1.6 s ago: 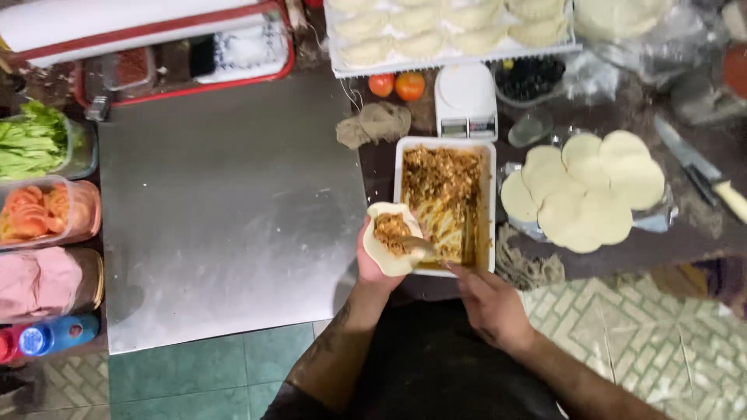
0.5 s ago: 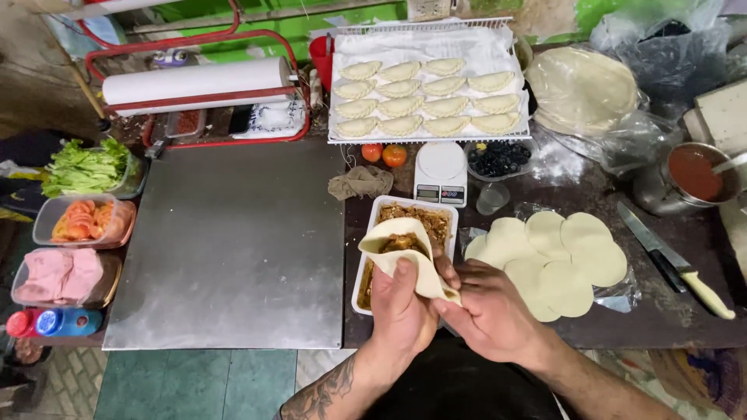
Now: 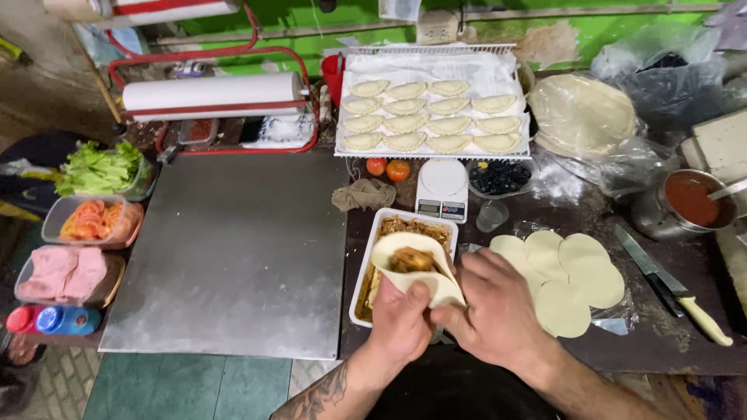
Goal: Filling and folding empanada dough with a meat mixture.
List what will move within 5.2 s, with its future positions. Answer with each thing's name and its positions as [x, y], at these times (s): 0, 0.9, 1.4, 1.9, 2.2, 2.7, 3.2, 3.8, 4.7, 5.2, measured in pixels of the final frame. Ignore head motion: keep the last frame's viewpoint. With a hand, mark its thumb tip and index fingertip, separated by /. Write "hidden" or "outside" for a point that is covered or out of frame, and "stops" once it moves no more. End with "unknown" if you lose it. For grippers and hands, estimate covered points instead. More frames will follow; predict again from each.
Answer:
empanada dough disc: [414, 268] [431, 283] [436, 304] [435, 316] [437, 313] [431, 290] [437, 276] [420, 264] [421, 261] [425, 266]
left hand: [412, 284]/[428, 256] [413, 299]/[440, 277] [437, 326]/[436, 291] [450, 325]/[445, 298] [445, 330]/[450, 292] [434, 300]/[439, 265] [439, 314]/[431, 249] [435, 295]/[408, 244] [441, 307]/[406, 235] [443, 314]/[415, 241]
right hand: [427, 311]/[449, 286] [426, 313]/[461, 298] [424, 308]/[449, 300] [439, 293]/[457, 287] [444, 288]/[459, 295] [446, 309]/[443, 233] [459, 312]/[456, 246] [448, 314]/[461, 241] [460, 324]/[465, 308] [463, 330]/[464, 313]

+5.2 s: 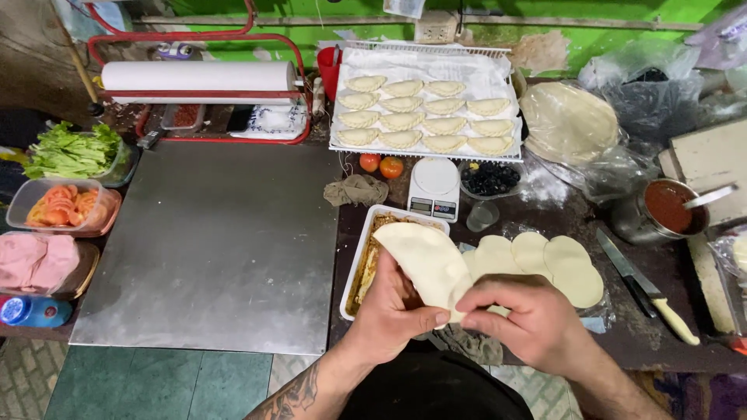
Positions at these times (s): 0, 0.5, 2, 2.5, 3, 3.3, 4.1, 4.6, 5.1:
empanada dough disc: [430, 264] [425, 268] [439, 290] [460, 292] [484, 298] [495, 295] [447, 301] [468, 257] [473, 193]
left hand: [448, 312]/[420, 239] [444, 315]/[421, 248] [455, 326]/[447, 271] [479, 323]/[473, 277] [504, 324]/[497, 287] [515, 323]/[491, 292] [454, 322]/[446, 304] [477, 277]/[468, 264] [491, 196]/[467, 161]
right hand: [466, 328]/[466, 312] [461, 325]/[459, 312] [467, 332]/[466, 322] [482, 326]/[479, 311] [512, 327]/[508, 312] [512, 308]/[531, 300] [453, 317]/[461, 309] [479, 268]/[482, 264] [490, 198]/[475, 194]

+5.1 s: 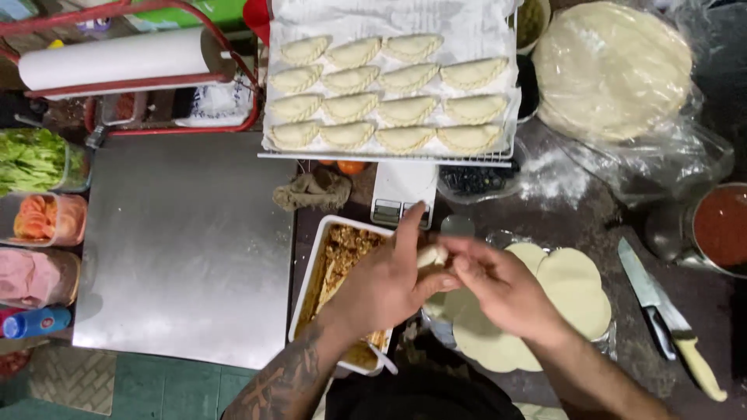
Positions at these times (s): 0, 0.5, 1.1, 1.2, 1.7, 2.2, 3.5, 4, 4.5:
empanada dough disc: [430, 254] [486, 43] hidden hidden hidden hidden hidden hidden hidden
empanada dough disc: [514, 348] [514, 348] [514, 348] [514, 348] [540, 335] [444, 353] [227, 350] [203, 343] [246, 357]
metal spoon: [383, 359] [383, 359] [383, 359] [383, 359] [383, 359] [383, 359] [356, 348] [388, 298] [367, 280]
left hand: [450, 270]/[422, 202] [355, 298]/[334, 265] [385, 342]/[374, 309] [393, 355]/[383, 316] [402, 376]/[394, 336] [419, 347]/[442, 337] [235, 307]/[285, 285] [207, 310]/[248, 294] [249, 326]/[286, 325]
right hand: [455, 261]/[439, 247] [497, 31]/[506, 25] [534, 267]/[547, 249] [539, 302]/[556, 277] [495, 332]/[512, 308] [458, 353]/[466, 338] [347, 411]/[349, 359] [380, 335]/[380, 306] [369, 304]/[365, 289]

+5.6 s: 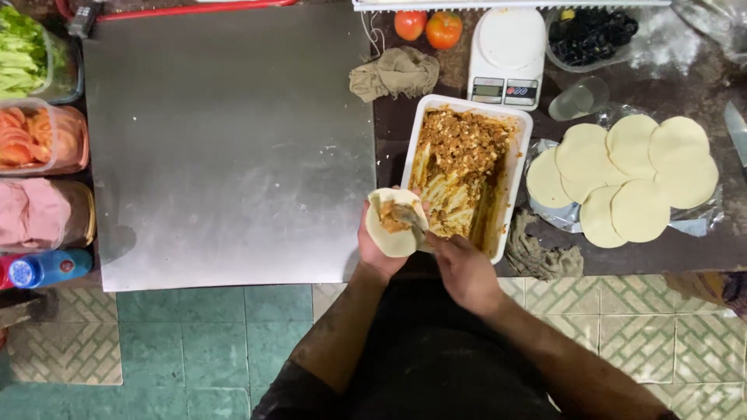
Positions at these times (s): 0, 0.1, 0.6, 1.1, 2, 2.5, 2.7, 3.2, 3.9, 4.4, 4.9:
empanada dough disc: [394, 222] [401, 224] [379, 210] [370, 239] [370, 237] [372, 236] [372, 237] [379, 237] [419, 233] [435, 261] [528, 300]
metal spoon: [416, 225] [421, 230] [462, 227] [464, 222] [476, 209] [436, 228] [419, 232] [426, 221] [444, 226] [474, 238] hidden
left hand: [366, 203]/[400, 190] [373, 199]/[408, 187] [351, 196]/[382, 185] [346, 215]/[379, 213] [347, 214]/[379, 212] [349, 215]/[381, 212] [350, 216]/[381, 212] [349, 215]/[384, 205] [384, 203]/[430, 190] [384, 241]/[448, 229] [585, 330]/[543, 273]
right hand: [440, 261]/[429, 243] [443, 264]/[433, 241] [471, 254]/[464, 230] [483, 239]/[476, 229] [486, 235]/[484, 231] [461, 243]/[456, 234] [447, 238]/[445, 241] [457, 243]/[445, 236] [483, 287]/[472, 265] [499, 261]/[500, 253] [576, 342]/[599, 310]

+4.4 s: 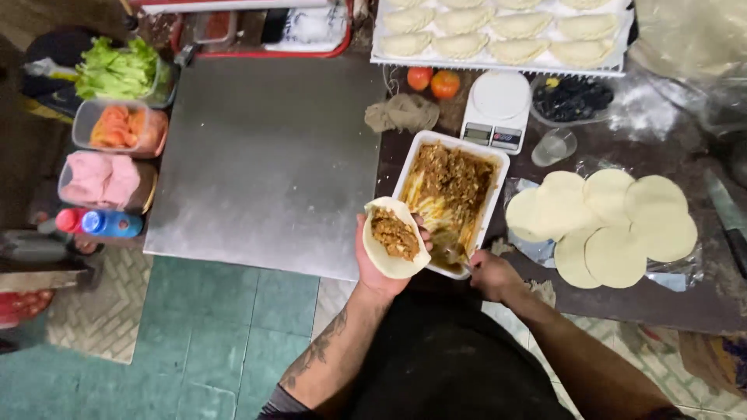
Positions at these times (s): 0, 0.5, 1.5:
empanada dough disc: [394, 238] [435, 238] [448, 292]
left hand: [356, 217]/[407, 211] [466, 254]/[449, 220] [443, 330]/[465, 261]
right hand: [472, 272]/[475, 267] [476, 282]/[498, 261] [455, 342]/[483, 307]

